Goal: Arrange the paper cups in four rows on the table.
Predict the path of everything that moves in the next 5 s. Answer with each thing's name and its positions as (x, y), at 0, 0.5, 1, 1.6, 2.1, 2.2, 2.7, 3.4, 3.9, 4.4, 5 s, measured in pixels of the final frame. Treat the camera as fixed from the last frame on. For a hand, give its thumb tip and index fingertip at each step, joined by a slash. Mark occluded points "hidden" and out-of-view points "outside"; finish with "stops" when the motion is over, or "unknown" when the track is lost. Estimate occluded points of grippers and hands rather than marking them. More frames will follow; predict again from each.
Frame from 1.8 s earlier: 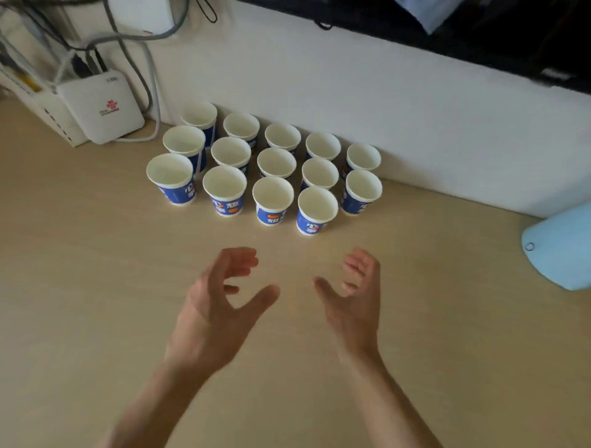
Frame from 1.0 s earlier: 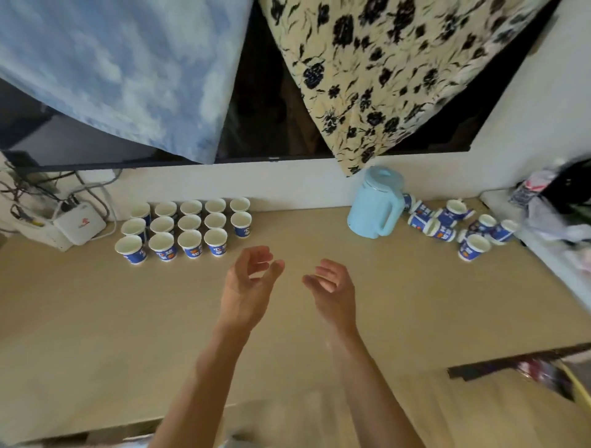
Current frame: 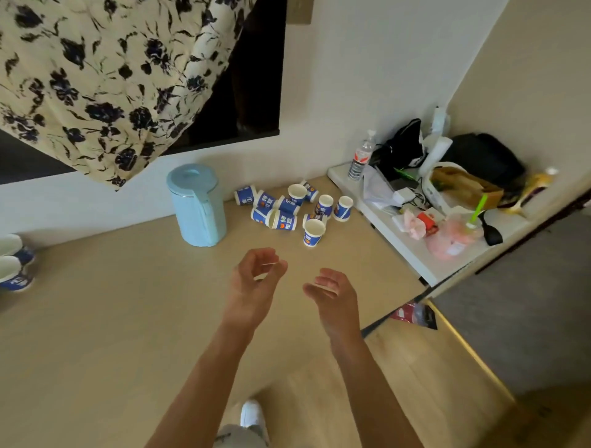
blue and white paper cup: (313, 232) (313, 232) (309, 230) (310, 233) (301, 237) (297, 240) (289, 252) (247, 274) (160, 398) outside outside
blue and white paper cup: (311, 219) (311, 219) (311, 219) (311, 219) (311, 219) (311, 219) (306, 238) (277, 245) (206, 347) (57, 412) outside
left hand: (283, 262)/(278, 255) (302, 230)/(295, 226) (306, 225)/(298, 225) (325, 247)/(294, 233) (318, 239)/(300, 234) (313, 241)/(296, 238) (306, 252)/(292, 253) (269, 267)/(257, 273) (197, 385)/(154, 380) outside outside
right hand: (304, 286)/(317, 272) (316, 238)/(333, 227) (311, 242)/(309, 215) (312, 230)/(304, 209) (310, 215)/(313, 206) (309, 231)/(318, 217) (304, 252)/(312, 236) (275, 255)/(261, 230) (218, 362)/(191, 319) (58, 433)/(51, 384) outside

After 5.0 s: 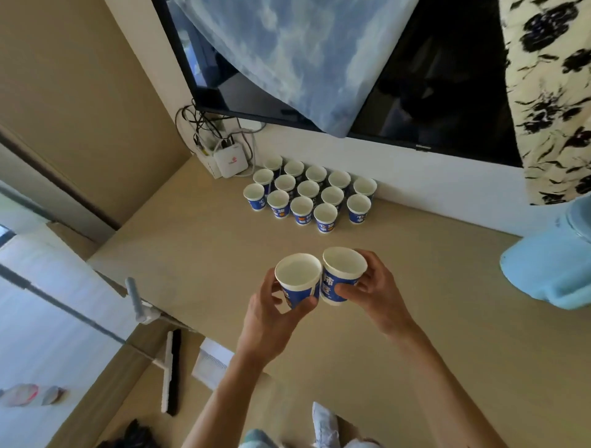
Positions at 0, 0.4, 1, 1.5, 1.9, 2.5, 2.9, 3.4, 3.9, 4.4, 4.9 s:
blue and white paper cup: (298, 278) (305, 244) (308, 240) (306, 240) (305, 241) (265, 229) (246, 218) (247, 213) stops
blue and white paper cup: (342, 273) (343, 229) (341, 224) (346, 223) (349, 224) stops
left hand: (313, 299)/(297, 271) (315, 263)/(306, 241) (312, 258)/(308, 237) (310, 259)/(309, 238) (310, 259)/(308, 239) (273, 242)/(266, 226) (254, 228)/(244, 215) (256, 223)/(245, 211) (255, 221)/(244, 209) (253, 228)/(238, 211) (256, 218)/(246, 205)
right hand: (336, 289)/(345, 257) (340, 251)/(362, 237) (341, 237)/(358, 224) (343, 236)/(359, 222) (343, 235)/(358, 220) (301, 254)/(313, 239) (267, 235)/(275, 220) (261, 236)/(269, 221) (260, 236)/(268, 222) (266, 240)/(275, 226) (294, 238)/(314, 228)

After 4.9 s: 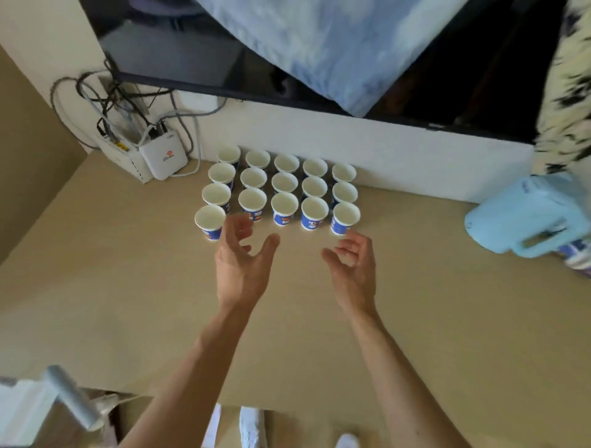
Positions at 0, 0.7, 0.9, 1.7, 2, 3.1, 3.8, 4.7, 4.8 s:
blue and white paper cup: hidden outside outside outside outside outside outside (534, 378) (485, 355)
blue and white paper cup: hidden (565, 246) (565, 246) (565, 246) (565, 246) (585, 269) outside outside outside
left hand: (274, 234)/(251, 219) outside outside outside outside (590, 279)/(584, 257) outside outside outside/(464, 429)
right hand: (323, 249)/(343, 233) outside outside outside outside outside outside (539, 410)/(499, 338) (491, 386)/(457, 321)

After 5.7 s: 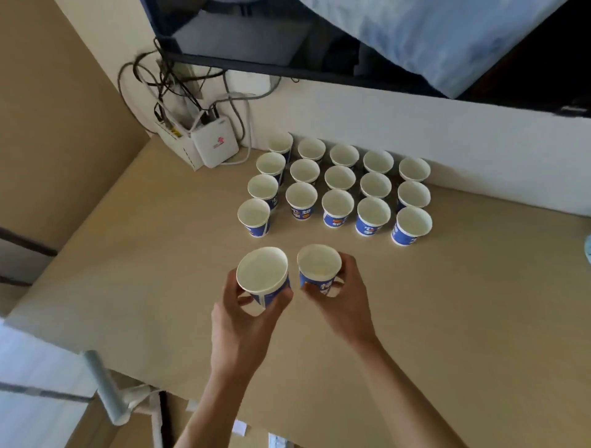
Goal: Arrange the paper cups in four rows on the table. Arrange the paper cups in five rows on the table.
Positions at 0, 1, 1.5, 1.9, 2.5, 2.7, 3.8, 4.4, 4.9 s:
blue and white paper cup: (319, 268) (294, 227) stops
blue and white paper cup: (263, 275) (261, 259) (264, 261) (306, 257) (337, 240) (335, 236) (330, 236) stops
left hand: (292, 293)/(265, 268) (278, 277)/(263, 251) (280, 280)/(265, 253) (317, 277)/(307, 249) (326, 278)/(309, 251) (322, 278)/(306, 254) (354, 328)/(337, 294) outside unknown
right hand: (301, 286)/(324, 257) (281, 242)/(304, 221) (289, 248)/(311, 223) (307, 286)/(315, 250) (324, 257)/(341, 236) (323, 252)/(340, 231) (364, 315)/(398, 286) outside outside

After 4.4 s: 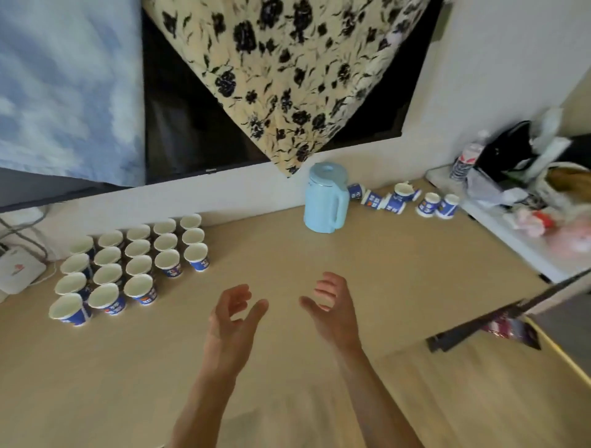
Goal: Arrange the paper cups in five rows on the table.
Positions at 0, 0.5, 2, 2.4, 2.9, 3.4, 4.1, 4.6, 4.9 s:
blue and white paper cup: (448, 206) (448, 206) (445, 213) (453, 204) (444, 206) (435, 218) (411, 237) (370, 313) (323, 355)
blue and white paper cup: (428, 205) (428, 205) (428, 205) (428, 205) (428, 205) (427, 210) (433, 221) (401, 283) (359, 318)
left hand: (263, 302)/(251, 289) (403, 271)/(389, 259) (471, 205)/(460, 204) (480, 201)/(472, 213) (469, 187)/(449, 197) (456, 204)/(442, 204) (441, 215)/(419, 222) (403, 299)/(383, 300) (352, 342)/(333, 350)
right hand: (297, 300)/(320, 277) (422, 285)/(432, 273) (455, 211)/(448, 199) (468, 206)/(469, 198) (461, 192)/(459, 181) (424, 208)/(423, 201) (450, 226)/(417, 222) (409, 289)/(375, 279) (365, 322)/(331, 312)

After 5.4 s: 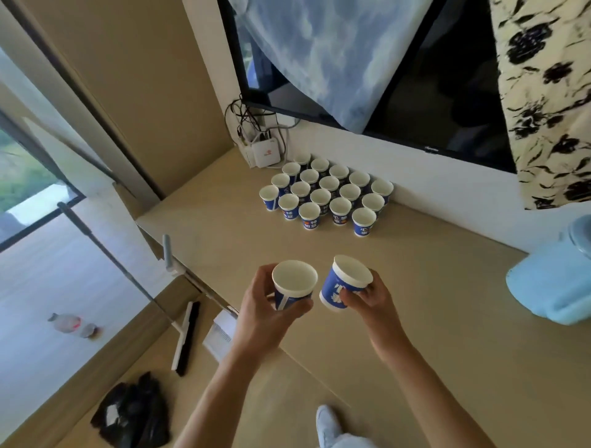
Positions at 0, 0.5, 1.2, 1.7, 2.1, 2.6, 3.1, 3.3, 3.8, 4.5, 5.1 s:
blue and white paper cup: (294, 284) (276, 229) (284, 231) (287, 234) (290, 231) (322, 239) (349, 236) stops
blue and white paper cup: (344, 282) (333, 248) (324, 229) (329, 225) stops
left hand: (312, 303)/(292, 271) (289, 249)/(278, 227) (292, 252)/(287, 230) (293, 257)/(291, 233) (294, 253)/(294, 231) (326, 260)/(329, 237) (321, 260)/(321, 241) (317, 260)/(318, 243) (313, 260)/(317, 244) (332, 286)/(341, 261) outside/(523, 425)
right hand: (341, 292)/(347, 270) (321, 255)/(342, 245) (315, 236)/(331, 227) (320, 233)/(336, 223) (324, 241)/(340, 227) (319, 262)/(333, 242) (340, 248)/(355, 237) (342, 247)/(357, 236) (343, 248)/(360, 235) (371, 299)/(396, 297) outside

